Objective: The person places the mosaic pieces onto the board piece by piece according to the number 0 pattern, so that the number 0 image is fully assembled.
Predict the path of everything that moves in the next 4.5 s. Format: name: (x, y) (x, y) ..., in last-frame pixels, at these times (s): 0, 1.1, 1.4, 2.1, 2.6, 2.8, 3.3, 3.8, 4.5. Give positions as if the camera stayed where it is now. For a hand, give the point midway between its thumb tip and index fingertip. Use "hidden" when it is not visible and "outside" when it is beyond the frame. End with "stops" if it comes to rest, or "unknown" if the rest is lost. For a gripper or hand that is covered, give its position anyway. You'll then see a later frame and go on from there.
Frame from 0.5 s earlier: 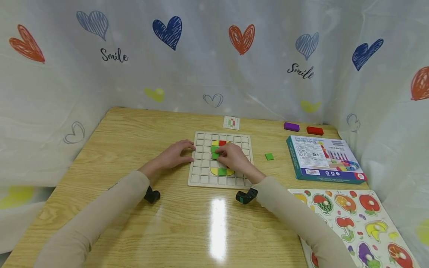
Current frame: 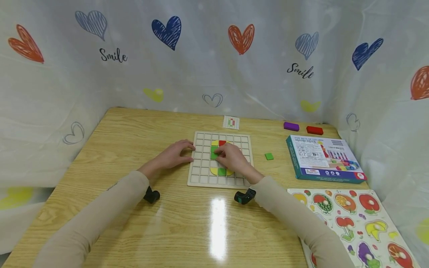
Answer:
green square mosaic tile: (269, 156) (269, 156) (269, 156) (269, 156) (265, 157) (264, 158) (266, 157) (265, 158) (258, 157)
right hand: (214, 156) (219, 153) (238, 153) (271, 156) (265, 157) (264, 158) (265, 158) (265, 159) (258, 158)

